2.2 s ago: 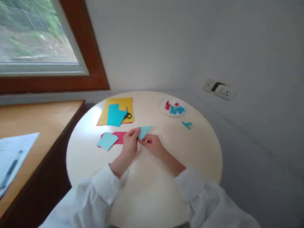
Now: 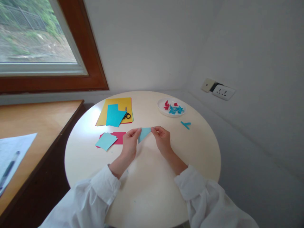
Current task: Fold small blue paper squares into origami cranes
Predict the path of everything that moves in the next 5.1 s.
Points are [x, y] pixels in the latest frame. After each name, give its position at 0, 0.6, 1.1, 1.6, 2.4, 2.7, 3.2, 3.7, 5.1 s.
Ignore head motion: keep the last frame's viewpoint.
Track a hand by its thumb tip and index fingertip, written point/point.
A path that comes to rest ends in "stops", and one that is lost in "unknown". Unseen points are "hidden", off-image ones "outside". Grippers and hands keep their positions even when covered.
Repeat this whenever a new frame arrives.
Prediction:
right hand: [151, 128]/[151, 132] [148, 130]/[149, 134] [146, 132]/[148, 137] [144, 134]/[146, 138] [141, 138]/[142, 140] [140, 139]/[141, 141] [140, 141]/[140, 143] [141, 139]/[142, 141] [146, 132]/[148, 136]

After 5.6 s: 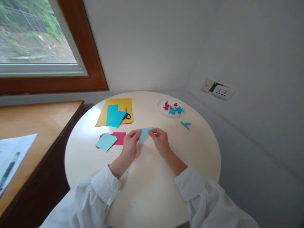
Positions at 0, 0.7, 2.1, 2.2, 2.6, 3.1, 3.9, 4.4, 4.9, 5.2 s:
right hand: [148, 131]/[149, 135] [151, 129]/[151, 133] [149, 130]/[152, 137] [148, 131]/[151, 137] [146, 132]/[150, 139] [144, 133]/[147, 139] [141, 138]/[145, 142] [140, 140]/[142, 143] [140, 142]/[139, 143] [140, 143]/[138, 144]

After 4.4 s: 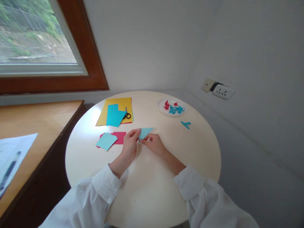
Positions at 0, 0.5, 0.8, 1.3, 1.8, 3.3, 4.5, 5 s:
right hand: [140, 140]/[142, 142] [140, 142]/[139, 143] [140, 143]/[138, 144] [139, 143]/[139, 144] [147, 132]/[152, 122] [150, 136]/[147, 135] [152, 134]/[151, 133] [155, 133]/[155, 132]

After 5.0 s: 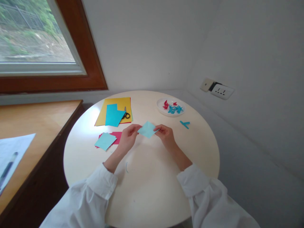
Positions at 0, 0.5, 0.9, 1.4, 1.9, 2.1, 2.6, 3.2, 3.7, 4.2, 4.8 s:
left hand: [138, 132]/[142, 128] [144, 134]/[145, 131] [144, 132]/[144, 131] [145, 132]/[143, 132] [147, 133]/[145, 127] [146, 133]/[146, 131] [146, 133]/[146, 131] [145, 132]/[145, 132] [143, 131]/[142, 130] stops
right hand: [154, 132]/[154, 131] [153, 132]/[154, 131] [151, 133]/[151, 131] [152, 130]/[151, 132] [149, 134]/[150, 137] [149, 134]/[150, 136] [148, 134]/[150, 135] [148, 133]/[151, 133] [149, 132]/[153, 128] [151, 131]/[153, 128] [148, 132]/[151, 127]

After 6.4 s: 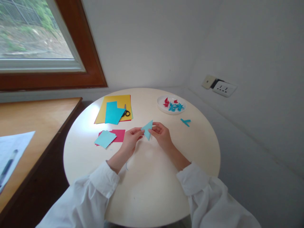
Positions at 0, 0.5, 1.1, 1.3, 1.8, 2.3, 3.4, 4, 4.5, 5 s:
left hand: [145, 131]/[145, 131] [144, 130]/[144, 131] [143, 129]/[142, 130] [143, 128]/[142, 129] [141, 128]/[140, 128] [140, 127]/[140, 127] [142, 128]/[141, 128] [143, 129]/[142, 130] stops
right hand: [148, 130]/[151, 125] [149, 131]/[151, 125] [148, 131]/[150, 125] [148, 131]/[150, 125] [147, 133]/[149, 126] [146, 135]/[147, 128] [148, 131]/[148, 133] [150, 129]/[150, 131] stops

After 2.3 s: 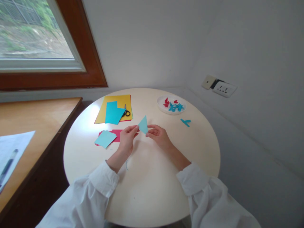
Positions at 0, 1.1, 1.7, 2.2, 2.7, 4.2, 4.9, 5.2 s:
light blue origami paper: [143, 125] [145, 127] [147, 129] [147, 129] [148, 130] [150, 134] [150, 133] [147, 131]
left hand: [140, 127]/[139, 127] [142, 128]/[141, 128] [143, 129]/[142, 130] [143, 129]/[143, 131] [144, 130]/[143, 131] [147, 132]/[146, 134] [146, 132]/[145, 133] [143, 130]/[142, 131]
right hand: [146, 135]/[147, 127] [148, 130]/[148, 132] [150, 129]/[150, 131] [151, 128]/[150, 131] [151, 128]/[152, 130] [155, 125]/[155, 127] [158, 123]/[157, 126] [152, 128]/[150, 126]

